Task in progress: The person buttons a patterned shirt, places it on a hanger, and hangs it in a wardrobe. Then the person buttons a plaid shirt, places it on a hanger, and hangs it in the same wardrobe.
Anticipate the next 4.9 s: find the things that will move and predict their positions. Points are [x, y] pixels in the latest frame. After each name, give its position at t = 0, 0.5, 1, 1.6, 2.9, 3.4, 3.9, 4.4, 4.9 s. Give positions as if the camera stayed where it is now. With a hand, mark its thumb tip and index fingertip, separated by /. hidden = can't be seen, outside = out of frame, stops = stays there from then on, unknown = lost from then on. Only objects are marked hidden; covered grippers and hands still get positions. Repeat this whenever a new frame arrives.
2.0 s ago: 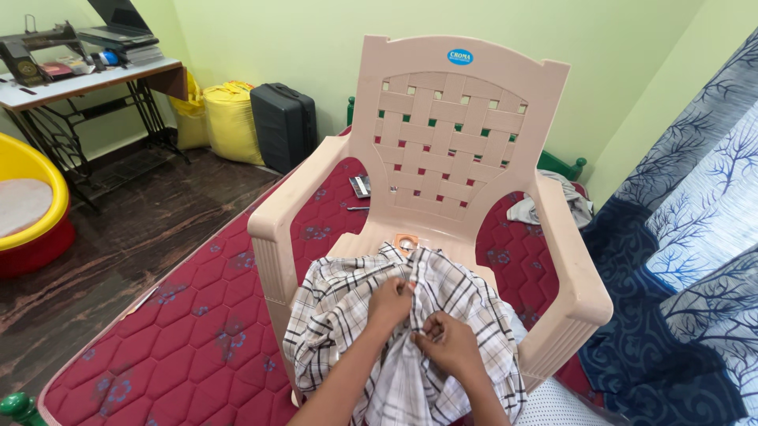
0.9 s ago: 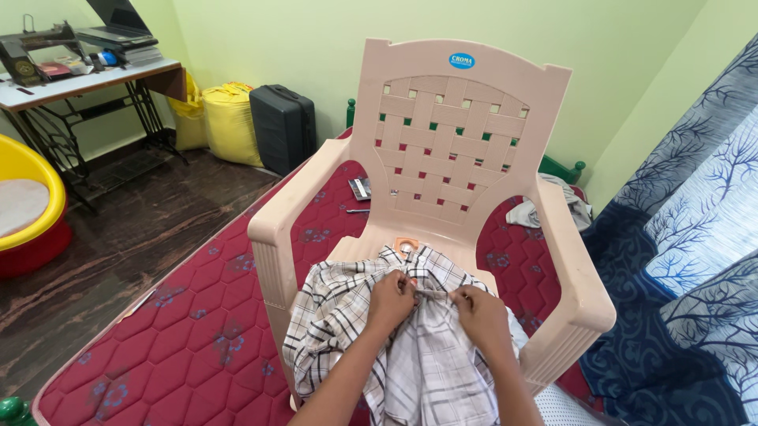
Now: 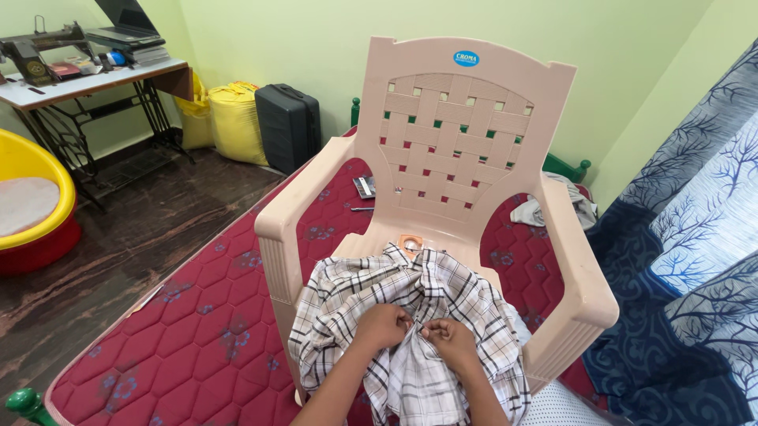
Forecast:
white and beige plaid shirt: [412, 337] [415, 339] [413, 338] [413, 337] [414, 337] [417, 337] [407, 334] [409, 319] [409, 318]
left hand: [403, 326]/[410, 324] [412, 321]/[406, 322] [417, 328]/[412, 329] [417, 328]/[412, 329] [421, 322]/[414, 331] [418, 334]/[413, 343] [433, 283]/[432, 274] [427, 304]/[425, 288] [429, 303]/[427, 286]
right hand: [423, 333]/[425, 329] [431, 335]/[435, 334] [426, 327]/[425, 325] [425, 327]/[427, 328] [422, 336]/[423, 334] [431, 332]/[432, 332] [431, 349]/[426, 332] [458, 274]/[459, 273] [448, 290]/[459, 291]

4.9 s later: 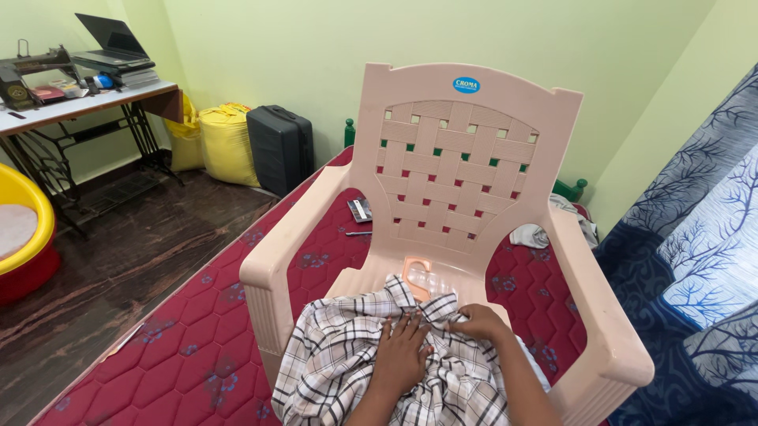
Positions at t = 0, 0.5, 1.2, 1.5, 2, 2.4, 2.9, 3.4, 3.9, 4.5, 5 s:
white and beige plaid shirt: [409, 361] [423, 368] outside outside outside hidden hidden hidden hidden hidden hidden
orange plastic hanger: [416, 285] [440, 264] [469, 239] [443, 193] [48, 253] hidden hidden hidden hidden hidden hidden
left hand: [431, 348]/[427, 327] [447, 421]/[450, 394] [398, 279]/[381, 243] [350, 269]/[320, 212] outside unknown
right hand: [449, 327]/[461, 326] [489, 302]/[488, 307] [546, 328]/[540, 291] [541, 297]/[542, 273] [343, 336]/[335, 297] outside unknown

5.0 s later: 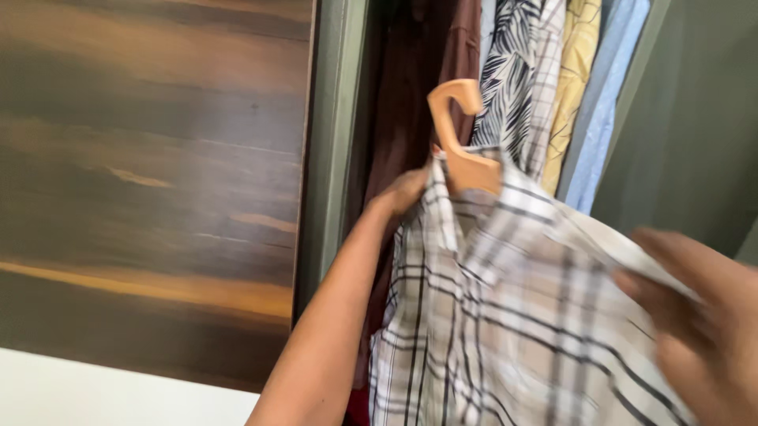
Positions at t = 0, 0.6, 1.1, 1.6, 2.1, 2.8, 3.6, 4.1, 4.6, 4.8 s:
white and beige plaid shirt: [515, 319] [454, 250] [437, 223] [426, 194] [419, 187] [431, 170] [436, 172] [445, 172] [450, 164] [441, 152]
orange plastic hanger: [464, 163] [406, 63] [422, 19] [425, 0] [401, 15] [432, 42] [439, 55] hidden hidden hidden
brown shirt: [420, 106] [424, 46] [456, 29] stops
left hand: [432, 157]/[443, 178] [408, 225]/[408, 215] [429, 124]/[407, 104] [433, 90]/[420, 76] [429, 107]/[411, 74] [470, 113]/[441, 81] [484, 104]/[465, 85] [490, 95]/[473, 70] [489, 89]/[479, 74] [477, 77]/[463, 66]
right hand: [629, 278]/[644, 249] [483, 102]/[500, 92] [461, 90]/[467, 83] [446, 57]/[456, 54] [417, 73]/[428, 62] [466, 57]/[466, 49] [483, 45]/[488, 42] unknown

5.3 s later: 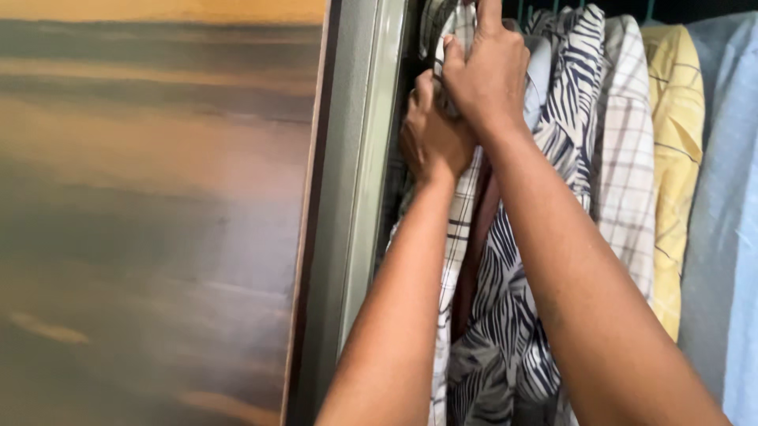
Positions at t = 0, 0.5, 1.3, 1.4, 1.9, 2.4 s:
white and beige plaid shirt: [456, 225] [409, 214] [375, 203] stops
brown shirt: [476, 243] [467, 165] [445, 189] [428, 194] [470, 132] [460, 143]
grey shirt: [537, 89] [537, 89] [517, 120] [509, 136] [543, 116] [513, 135]
black and white leaf-print shirt: [527, 260] [512, 262] [501, 304] [503, 318] [517, 319] [472, 338]
light blue dotted shirt: [722, 225] [722, 225] [722, 225] [722, 225] outside [746, 306]
left hand: [473, 101]/[433, 76] [424, 137]/[464, 65] [452, 188]/[486, 151] [416, 184]/[411, 164] [491, 226]/[522, 152] [486, 271]/[497, 232]
right hand: [453, 36]/outside [544, 105]/[601, 40] [535, 162]/[515, 131] [558, 164]/[547, 138] [694, 177]/[749, 126] [608, 247]/[626, 190]

